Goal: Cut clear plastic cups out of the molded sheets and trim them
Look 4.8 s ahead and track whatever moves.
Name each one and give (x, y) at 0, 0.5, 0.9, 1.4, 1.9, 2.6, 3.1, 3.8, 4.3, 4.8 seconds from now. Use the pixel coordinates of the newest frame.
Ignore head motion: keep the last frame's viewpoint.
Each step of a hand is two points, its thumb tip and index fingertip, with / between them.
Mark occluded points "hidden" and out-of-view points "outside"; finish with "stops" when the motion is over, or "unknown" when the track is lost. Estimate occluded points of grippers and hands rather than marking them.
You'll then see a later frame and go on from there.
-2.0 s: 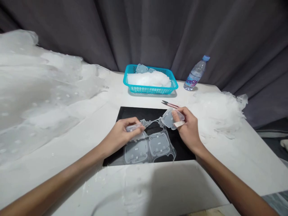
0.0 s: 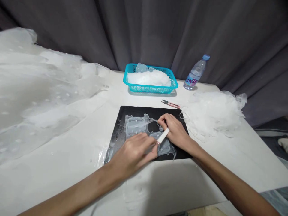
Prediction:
flat white stick tool: (163, 136) (177, 145) (182, 144) (182, 138) (178, 135) (174, 150) (171, 151) (169, 153) (169, 151) (172, 152)
left hand: (155, 145)/(155, 148) (155, 134)/(154, 134) (154, 133)/(154, 133) (144, 119)/(156, 124) (151, 132)/(151, 126) (149, 138)/(150, 138) (149, 139)/(151, 137) (147, 139)/(151, 134) (146, 136)/(149, 131) (148, 137)/(153, 136)
right hand: (159, 121)/(160, 125) (159, 134)/(158, 134) (159, 134)/(156, 127) (162, 127)/(160, 126) (162, 125)/(163, 125) (160, 132)/(159, 132) (159, 136)/(159, 134) stops

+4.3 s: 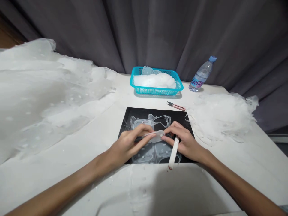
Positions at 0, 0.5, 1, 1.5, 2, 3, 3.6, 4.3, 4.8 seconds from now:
flat white stick tool: (174, 153) (177, 155) (180, 156) (182, 150) (178, 158) (179, 125) (182, 122) (184, 134) (170, 144)
clear plastic cup: (156, 136) (156, 139) (158, 136) (157, 137) (155, 135) (159, 116) hidden hidden hidden
clear plastic cup: (142, 125) (142, 125) (142, 125) (142, 125) (142, 125) (142, 125) (140, 131) (144, 130) (146, 130)
left hand: (151, 137)/(154, 132) (154, 138)/(158, 137) (154, 134)/(153, 137) (157, 131)/(154, 129) (156, 128)/(152, 127) (146, 125)/(148, 122) (143, 140)/(147, 125) (143, 144)/(147, 116) (145, 145)/(149, 133)
right hand: (164, 139)/(162, 137) (165, 138)/(163, 136) (165, 141)/(165, 135) (168, 130)/(161, 127) (164, 143)/(158, 132) (168, 114)/(167, 116) (163, 109)/(159, 116) (164, 132)/(163, 132) (152, 141)/(149, 142)

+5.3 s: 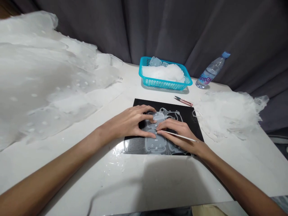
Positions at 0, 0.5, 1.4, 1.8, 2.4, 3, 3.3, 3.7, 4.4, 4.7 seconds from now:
flat white stick tool: (178, 136) (185, 137) (174, 141) (180, 142) (189, 129) (192, 133) (183, 130) (189, 123) (191, 123) (190, 129)
clear molded plastic sheet: (167, 134) (167, 134) (166, 131) (168, 131) (170, 127) (168, 130) (169, 131) stops
clear plastic cup: (156, 122) (156, 122) (156, 119) (157, 118) (159, 114) (159, 115) (160, 116) (162, 117) (162, 116) (160, 120)
left hand: (155, 138)/(154, 124) (155, 138)/(155, 124) (151, 116)/(140, 123) (161, 127)/(148, 130) (158, 105)/(156, 125) (158, 108)/(167, 114) (158, 109)/(169, 113) (157, 111)/(168, 113) (157, 110)/(169, 112) (163, 115)/(169, 117)
right hand: (161, 134)/(158, 134) (166, 134)/(163, 134) (159, 132)/(153, 125) (162, 128)/(156, 123) (169, 120)/(161, 118) (180, 113)/(170, 113) (174, 116)/(170, 108) (173, 116)/(174, 106) (173, 117)/(172, 107) (171, 119)/(172, 108)

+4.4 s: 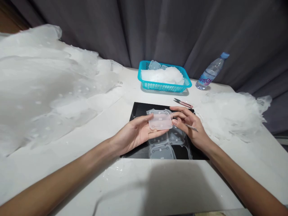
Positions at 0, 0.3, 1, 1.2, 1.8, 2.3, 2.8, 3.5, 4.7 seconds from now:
flat white stick tool: (189, 127) (188, 132) (183, 131) (186, 128) (169, 123) (157, 122) (167, 120) (169, 114) (185, 119)
clear plastic cup: (160, 120) (158, 124) (156, 127) (156, 128) (157, 133) (157, 135) (158, 137) (157, 130) (160, 130)
left hand: (155, 114)/(167, 116) (161, 119)/(168, 121) (166, 126)/(162, 130) (164, 124)/(159, 132) (163, 126)/(159, 135) (158, 133)/(157, 142) (163, 133)/(161, 142) (162, 138)/(164, 137) (162, 132)/(166, 129)
right hand: (172, 121)/(171, 110) (169, 123)/(170, 111) (171, 123)/(166, 121) (174, 117)/(170, 120) (159, 123)/(159, 124) (163, 120)/(159, 122) (157, 125)/(165, 131) (161, 117)/(165, 119) (173, 123)/(175, 124)

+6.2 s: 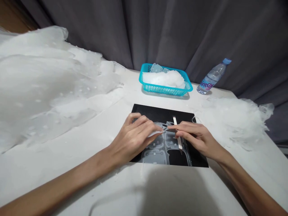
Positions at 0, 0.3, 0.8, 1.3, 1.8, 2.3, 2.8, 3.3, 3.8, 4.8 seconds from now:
red-handled thread snips: (176, 130) (176, 131) (176, 132) (176, 132) (175, 132) (175, 132) (175, 131) (177, 128) (191, 113) (193, 115)
clear plastic cup: (154, 133) (155, 134) (155, 134) (155, 134) (155, 135) (155, 134) (154, 134) (155, 132) (151, 128) (158, 136)
left hand: (159, 130)/(162, 132) (161, 131)/(163, 133) (162, 132)/(163, 133) (160, 132)/(163, 134) (160, 133)/(162, 133) (160, 133)/(162, 133) (160, 133)/(162, 133) (159, 131)/(162, 133) (159, 124)/(154, 126) (162, 136)/(164, 135)
right hand: (178, 133)/(167, 127) (178, 134)/(167, 125) (178, 135)/(167, 125) (178, 136)/(167, 124) (178, 135)/(167, 124) (178, 135)/(167, 124) (177, 135)/(167, 125) (180, 130)/(170, 121) (188, 112)/(186, 109) (167, 126)/(166, 130)

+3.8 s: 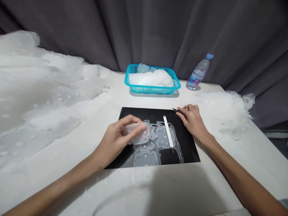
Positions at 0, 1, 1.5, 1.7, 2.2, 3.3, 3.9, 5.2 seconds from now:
clear plastic cup: (138, 133) (146, 140) (144, 140) (151, 161) (149, 134) (149, 129) (151, 131) (153, 133)
left hand: (146, 127)/(142, 130) (151, 140)/(153, 138) (152, 137)/(150, 136) (151, 165)/(165, 161) (152, 134)/(151, 133) (139, 117)/(148, 117) (140, 119)/(151, 119) (115, 110)/(121, 117)
right hand: (178, 111)/(176, 108) (156, 128)/(156, 133) (155, 136)/(156, 140) (158, 126)/(159, 132) (158, 138)/(157, 133) (158, 134)/(158, 121) (159, 142)/(151, 137) (164, 133)/(159, 131)

